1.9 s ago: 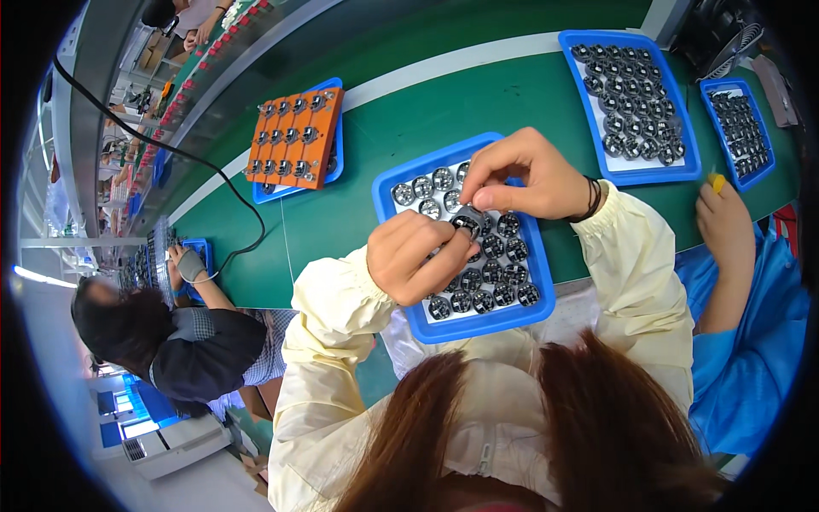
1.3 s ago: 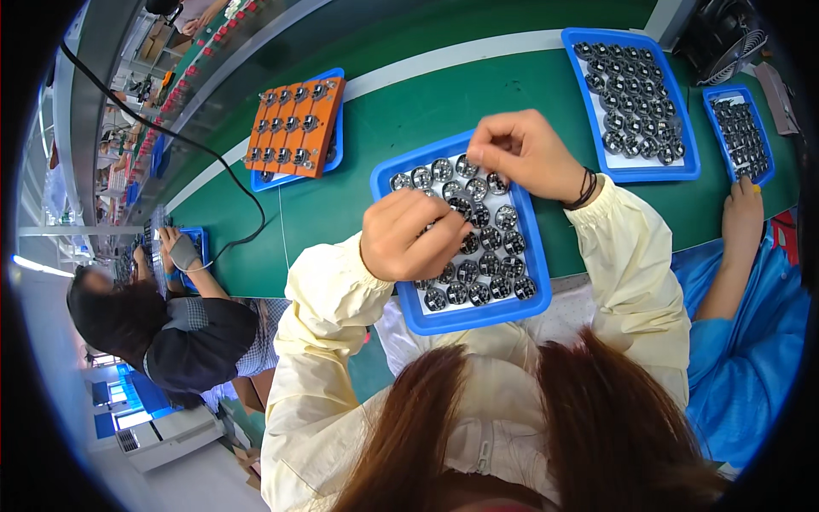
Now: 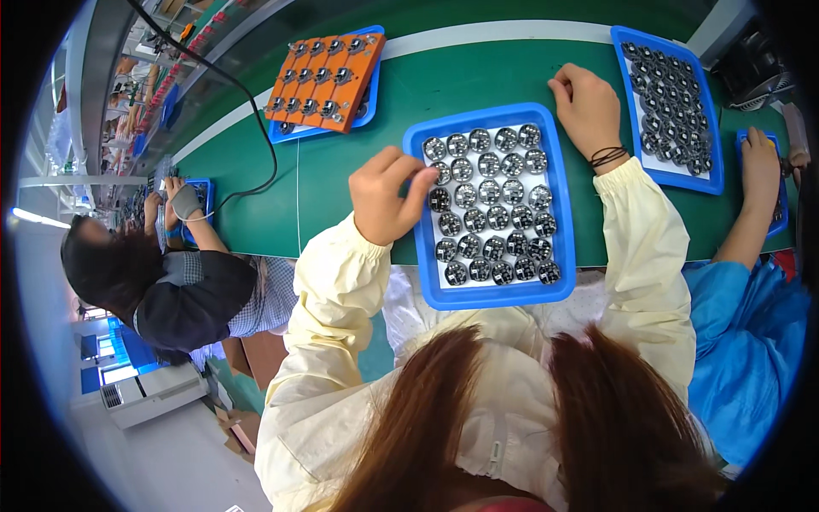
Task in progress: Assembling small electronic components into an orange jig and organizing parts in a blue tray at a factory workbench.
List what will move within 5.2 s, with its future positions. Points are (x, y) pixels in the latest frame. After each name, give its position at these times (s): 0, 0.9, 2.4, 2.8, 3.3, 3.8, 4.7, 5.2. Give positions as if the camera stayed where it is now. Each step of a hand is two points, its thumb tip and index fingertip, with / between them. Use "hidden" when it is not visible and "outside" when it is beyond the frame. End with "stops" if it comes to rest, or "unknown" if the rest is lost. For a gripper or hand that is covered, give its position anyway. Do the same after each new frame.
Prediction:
small round black electronic component: (439, 172) (448, 175) (443, 187) (439, 188) (437, 185) stops
left hand: (426, 167)/(420, 170) (431, 107)/(431, 128) (425, 115)/(444, 138) (421, 115)/(440, 138) (420, 116)/(437, 138) unknown
right hand: (553, 81)/(561, 85) (544, 99)/(546, 105) (542, 110)/(548, 119) (541, 109)/(546, 119) (543, 93)/(542, 100) (536, 91)/(559, 117) (527, 93)/(558, 119) (525, 96)/(558, 119)

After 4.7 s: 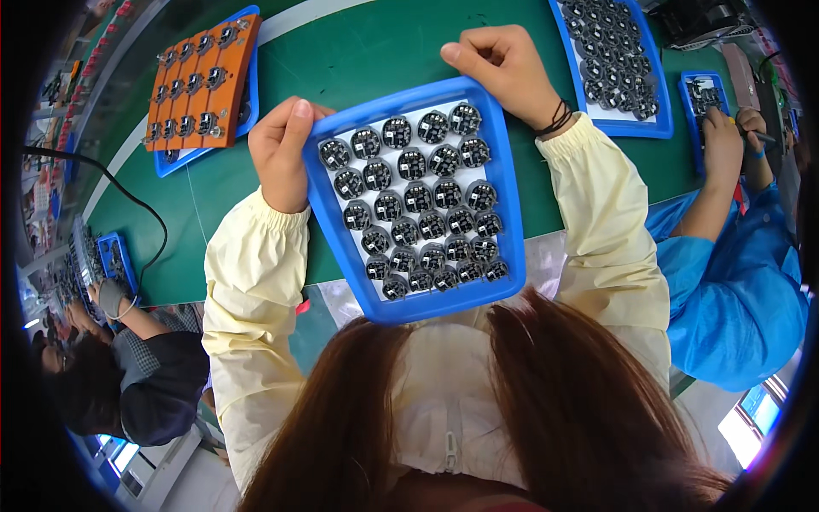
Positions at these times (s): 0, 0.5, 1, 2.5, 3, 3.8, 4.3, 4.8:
left hand: (305, 102)/(323, 128) (303, 101)/(323, 125) (314, 100)/(336, 122) (314, 86)/(334, 106) (310, 90)/(331, 111) (305, 92)/(326, 115) stops
right hand: (444, 51)/(484, 76) (441, 54)/(484, 75) (462, 45)/(482, 67) outside/(452, 13) outside/(437, 14) (509, 10)/(467, 37) (456, 17)/(429, 49) (462, 14)/(428, 47)

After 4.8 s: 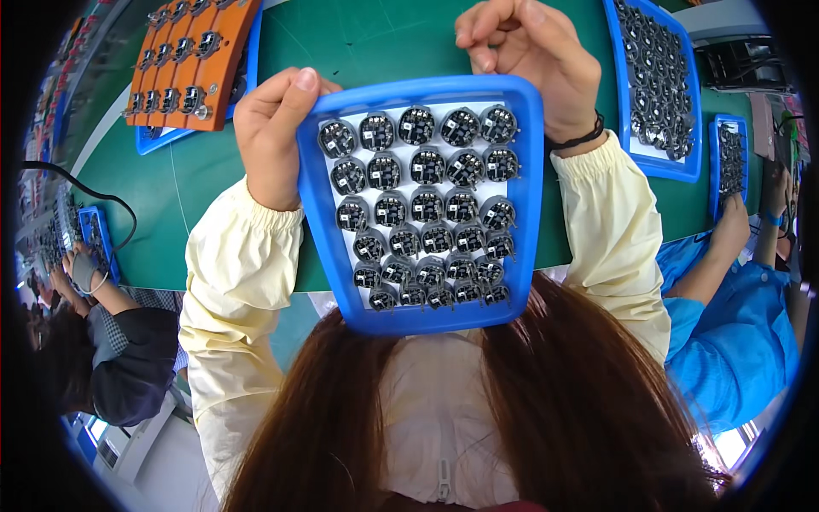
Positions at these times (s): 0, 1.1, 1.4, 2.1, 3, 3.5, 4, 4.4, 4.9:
small round black electronic component: (348, 175) (348, 170) (349, 169) (363, 173) (361, 172) (361, 172) (360, 174) (360, 175) (369, 167)
left hand: (311, 72)/(332, 102) (312, 64)/(334, 96) (314, 65)/(336, 92) (332, 64)/(355, 93) unknown
right hand: (522, 9)/(471, 38) (510, 32)/(475, 45) (480, 37)/(464, 50) (503, 38)/(486, 54) (518, 22)/(486, 52) (527, 21)/(486, 51) (585, 62)/(519, 76) outside outside

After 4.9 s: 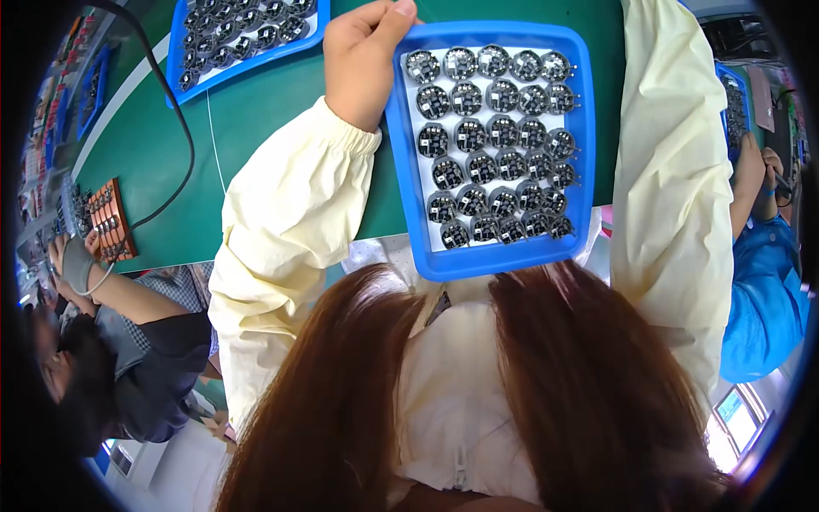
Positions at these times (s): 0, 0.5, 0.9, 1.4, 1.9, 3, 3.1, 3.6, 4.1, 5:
blue tray of round components: (494, 148) (498, 147) (478, 151) (502, 150) (497, 149) (491, 144) (487, 143) (484, 140) (480, 139) (473, 138)
orange jig with twelve components: hidden hidden hidden hidden hidden hidden (663, 32) (619, 29) (574, 52) (561, 51)
small round black electronic component: (433, 102) (437, 103) (416, 119) (444, 106) (437, 107) (429, 88) (423, 88) (418, 86) (417, 82) (415, 72)
left hand: (399, 7)/(416, 31) (416, 11)/(429, 37) (402, 27)/(416, 54) (420, 16)/(430, 43) (416, 17)/(426, 42) outside/(420, 20) outside/(417, 16) outside/(414, 10) outside/(418, 8) (409, 10)/(425, 19)
right hand: outside outside outside outside outside outside outside (667, 16)/outside (631, 16)/outside (621, 15)/outside

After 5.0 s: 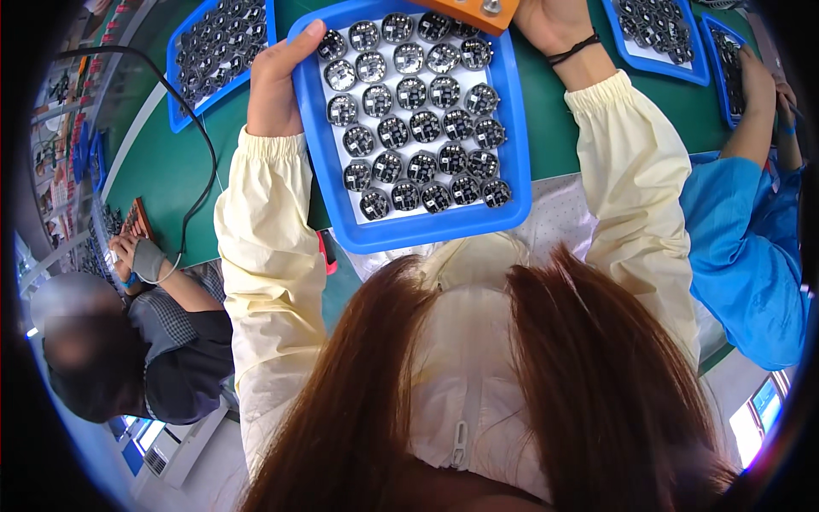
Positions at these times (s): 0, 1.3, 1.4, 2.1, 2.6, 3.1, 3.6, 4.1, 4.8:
blue tray of round components: (412, 118) (394, 112) (393, 111) (396, 90) (285, 31) (237, 39) (252, 31) (222, 56) (247, 34)
orange jig with twelve components: (473, 9) outside outside outside outside outside outside outside outside
small round black electronic component: (340, 74) (326, 80) (327, 80) (318, 72) hidden hidden hidden hidden hidden
left hand: (312, 27)/(341, 27) (291, 27)/(307, 28) (288, 27)/(305, 28) (276, 28)/(287, 27) (181, 98)/(190, 78) (164, 128)/(170, 108) (161, 42)/(166, 44) outside outside
right hand: outside outside outside outside (617, 38)/outside (609, 30)/outside (607, 30)/outside (597, 31)/outside (612, 33)/outside

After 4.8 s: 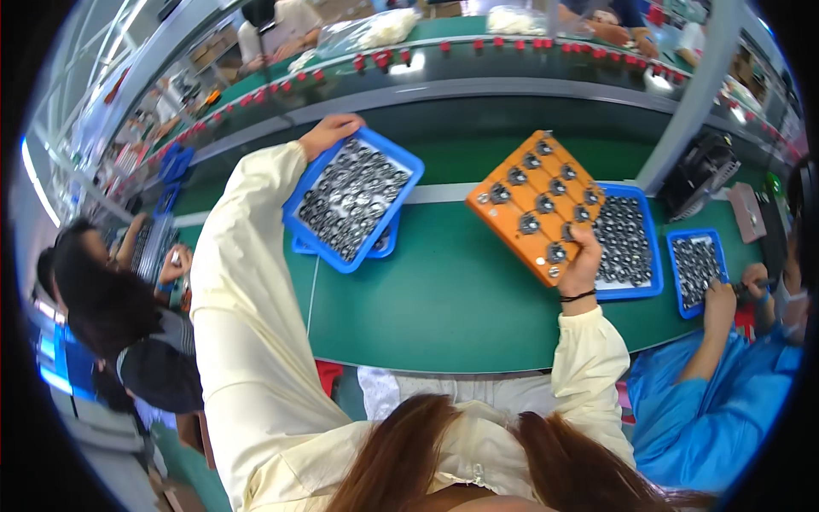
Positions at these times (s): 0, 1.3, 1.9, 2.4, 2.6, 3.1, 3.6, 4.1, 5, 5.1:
blue tray of round components: (353, 197) (353, 219) (364, 225) stops
orange jig with twelve components: (539, 204) (528, 210) (529, 200) (513, 201) (501, 203) (497, 259) (483, 279) (477, 263) stops
left hand: (359, 126)/(363, 131) (387, 165)/(393, 157) (468, 215)/(482, 196) (465, 216)/(489, 206) (441, 214)/(468, 203) (425, 234)/(455, 229) (396, 212)/(456, 215) (418, 233)/(445, 221) (441, 248)/(446, 227) (441, 248)/(446, 227)
right hand: (575, 230)/(568, 203) (565, 235)/(561, 201) (547, 233)/(550, 202) (528, 239)/(531, 206) (528, 259)/(518, 216) (580, 211)/(531, 208) (535, 253)/(501, 231) (530, 275)/(511, 223) (521, 263)/(514, 219) (522, 264)/(517, 220)

